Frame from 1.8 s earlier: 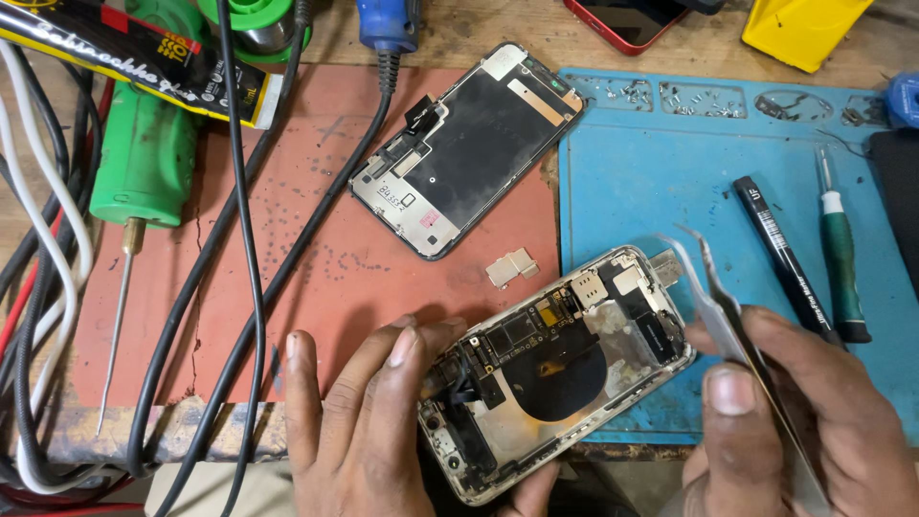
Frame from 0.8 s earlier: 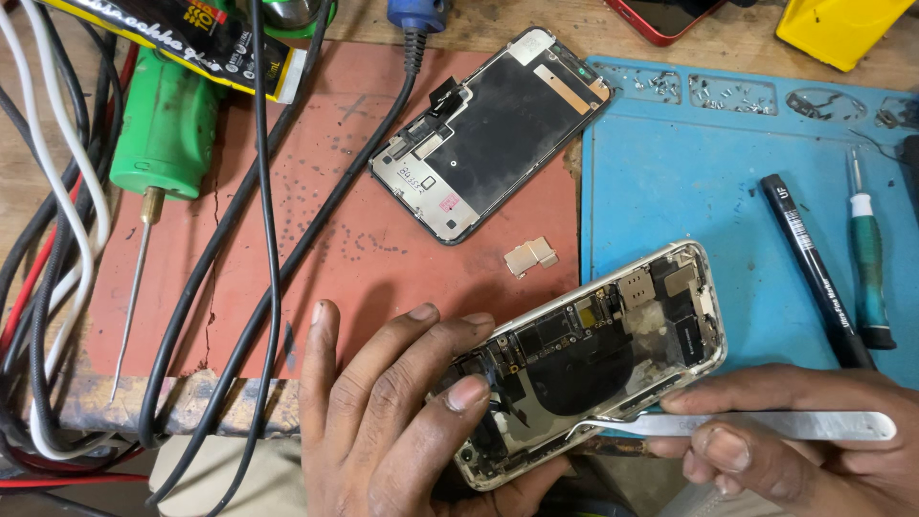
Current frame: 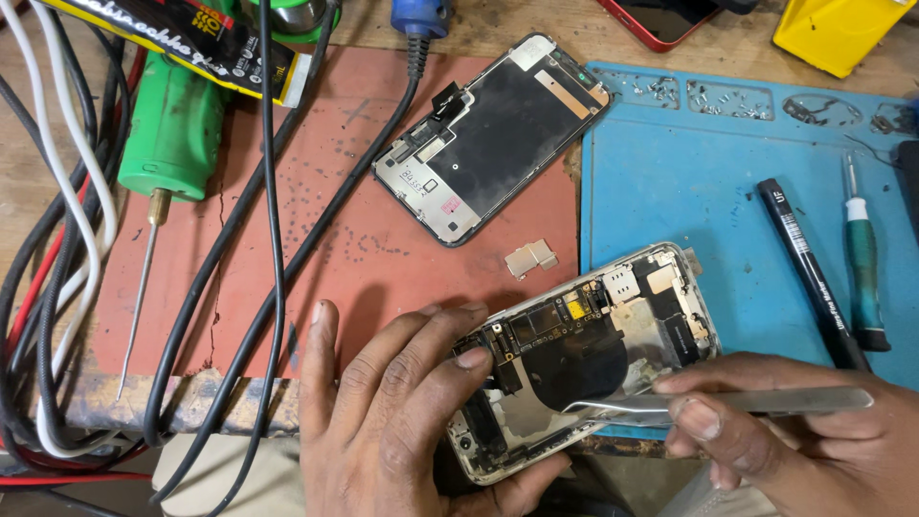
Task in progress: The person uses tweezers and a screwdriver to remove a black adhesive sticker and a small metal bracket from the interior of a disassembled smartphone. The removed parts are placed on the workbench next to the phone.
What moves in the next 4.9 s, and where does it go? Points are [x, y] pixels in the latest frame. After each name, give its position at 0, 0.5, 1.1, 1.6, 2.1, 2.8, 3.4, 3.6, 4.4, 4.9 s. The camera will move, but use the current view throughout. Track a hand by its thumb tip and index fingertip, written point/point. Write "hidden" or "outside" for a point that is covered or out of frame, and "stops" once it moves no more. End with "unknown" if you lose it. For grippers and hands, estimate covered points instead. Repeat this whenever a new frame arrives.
curved metal tweezers: [718, 406] [723, 407] [729, 413] [740, 413] [735, 421] [738, 430] [741, 434] [730, 429] [742, 430] [749, 426]
left hand: [563, 448]/[471, 356] [575, 447]/[478, 349] [575, 449]/[478, 351] [572, 446]/[479, 353] [572, 448]/[484, 356] [571, 446]/[488, 360] [572, 444]/[492, 366] stops
right hand: [698, 405]/[700, 395] [707, 401]/[703, 390] [707, 406]/[701, 396] [712, 391]/[714, 397] [704, 415]/[713, 397] [711, 439]/[709, 406] [708, 446]/[700, 408] [710, 440]/[695, 400] [708, 430]/[706, 390] [722, 424]/[729, 390]

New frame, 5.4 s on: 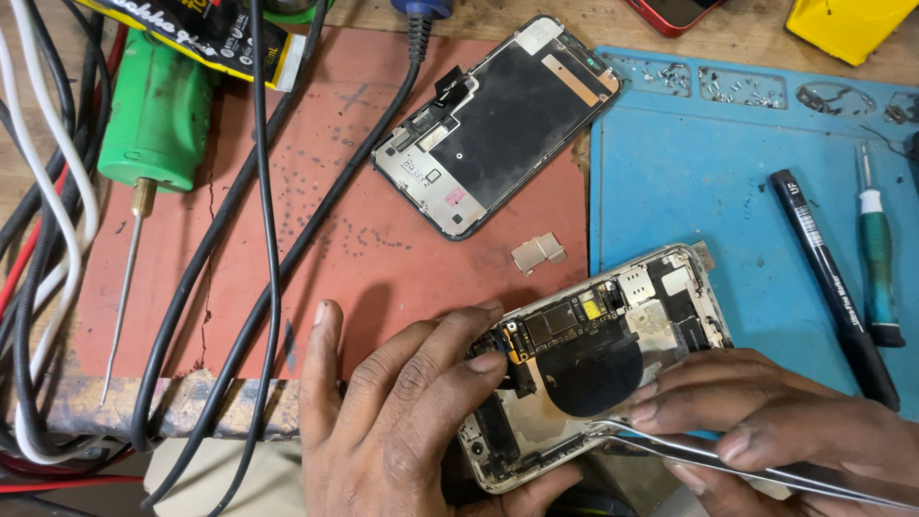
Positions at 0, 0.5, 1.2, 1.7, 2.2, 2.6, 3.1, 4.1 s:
curved metal tweezers: [761, 467] [769, 466] [775, 438] [721, 380] [740, 486] [746, 472] stops
left hand: [575, 465]/[485, 363] [578, 467]/[484, 364] [580, 467]/[489, 369] [580, 468]/[494, 364] [567, 471]/[508, 425] [558, 462]/[494, 457] [564, 465]/[504, 465] [567, 475]/[518, 473]
right hand: [690, 464]/[717, 421] [681, 451]/[713, 418] [686, 448]/[712, 398] [696, 429]/[725, 339] [651, 480]/[638, 432] [669, 470]/[648, 427] [666, 478]/[663, 431] [666, 477]/[709, 427]

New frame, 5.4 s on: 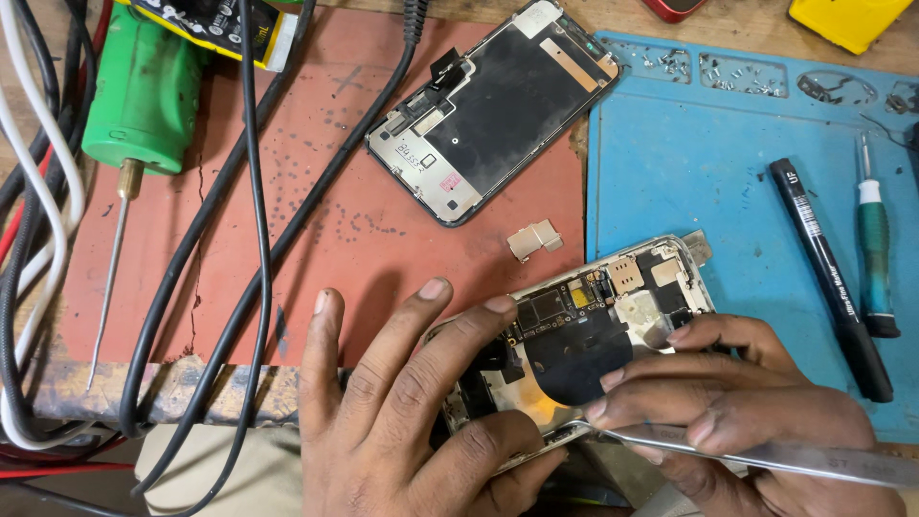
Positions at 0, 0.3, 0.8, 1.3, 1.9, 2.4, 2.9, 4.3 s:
curved metal tweezers: [747, 452] [740, 437] [756, 410] [762, 411] [762, 413] [753, 424] [738, 429] [737, 424]
left hand: [567, 446]/[521, 431] [565, 445]/[519, 439] [578, 424]/[546, 418] [563, 419]/[546, 438] [575, 452]/[539, 439] [549, 433]/[504, 444] [547, 434]/[510, 447] [537, 428]/[510, 456]
right hand: [653, 449]/[696, 411] [658, 437]/[702, 393] [667, 429]/[695, 370] [666, 424]/[697, 372] [672, 427]/[706, 372] [663, 427]/[699, 375] [654, 435]/[673, 399] [657, 441]/[675, 398]

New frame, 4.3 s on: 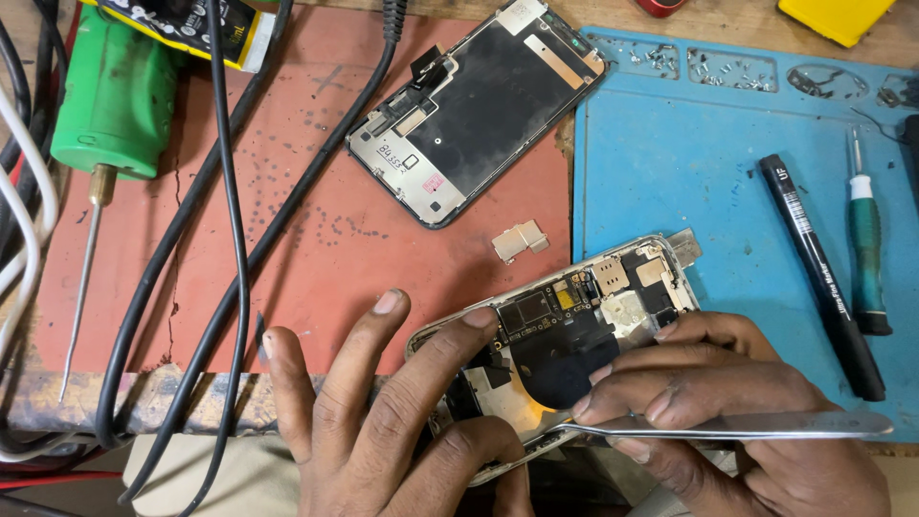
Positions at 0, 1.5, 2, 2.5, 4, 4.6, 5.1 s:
left hand: [520, 433]/[492, 463] [528, 433]/[494, 462] [529, 430]/[495, 457] [531, 428]/[498, 457] [521, 458]/[381, 340] [524, 448]/[387, 364] [526, 452]/[401, 378]
right hand: [644, 444]/[661, 401] [642, 442]/[661, 399] [646, 442]/[666, 396] [643, 446]/[664, 399] [650, 444]/[675, 388] [636, 428]/[668, 372] [635, 429]/[667, 370]

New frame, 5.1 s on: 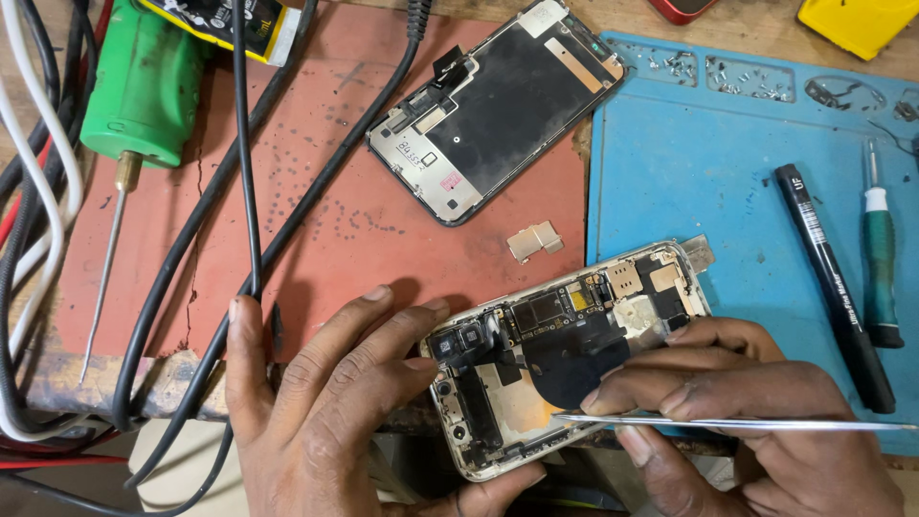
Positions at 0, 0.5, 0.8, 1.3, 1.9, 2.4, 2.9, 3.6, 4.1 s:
curved metal tweezers: [740, 424] [739, 431] [736, 427] [736, 422] [746, 424] [747, 433] [761, 425] [761, 421] [729, 440]
left hand: [540, 450]/[419, 372] [539, 448]/[415, 372] [541, 444]/[411, 370] [538, 449]/[425, 386] [541, 450]/[437, 407] [538, 446]/[430, 415] [536, 446]/[428, 408] stops
right hand: [646, 432]/[681, 374] [648, 434]/[697, 380] [647, 434]/[693, 378] [650, 438]/[692, 377] [656, 444]/[702, 380] [670, 436]/[721, 376] [697, 423]/[746, 374] [684, 440]/[737, 374] [649, 457]/[677, 403]

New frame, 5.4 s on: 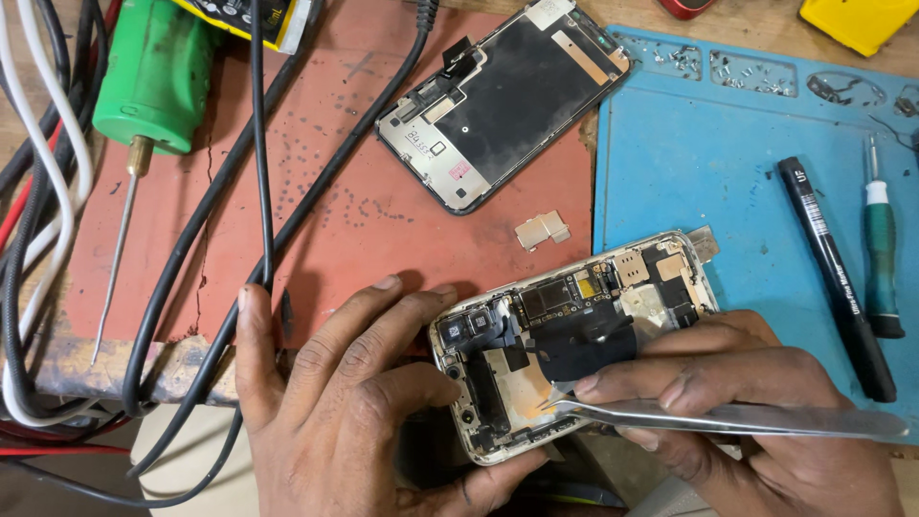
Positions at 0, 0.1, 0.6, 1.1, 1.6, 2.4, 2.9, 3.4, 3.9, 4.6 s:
curved metal tweezers: [729, 419] [725, 418] [742, 416] [716, 414] [739, 406] [739, 469] [872, 497] [870, 411] [722, 434] [707, 431]
left hand: [547, 438]/[442, 386] [545, 437]/[442, 386] [546, 432]/[444, 387] [545, 436]/[444, 388] [547, 434]/[442, 387] [569, 481]/[510, 423] [510, 484]/[511, 509] [320, 505]/[320, 496] [537, 456]/[401, 303] [529, 443]/[402, 301]
right hand: [656, 431]/[673, 381] [652, 432]/[671, 385] [654, 429]/[690, 377] [641, 433]/[664, 381] [649, 425]/[685, 367] [676, 443]/[717, 394] [771, 482]/[695, 493] [918, 464]/[860, 464] [668, 446]/[676, 382] [656, 444]/[659, 385]

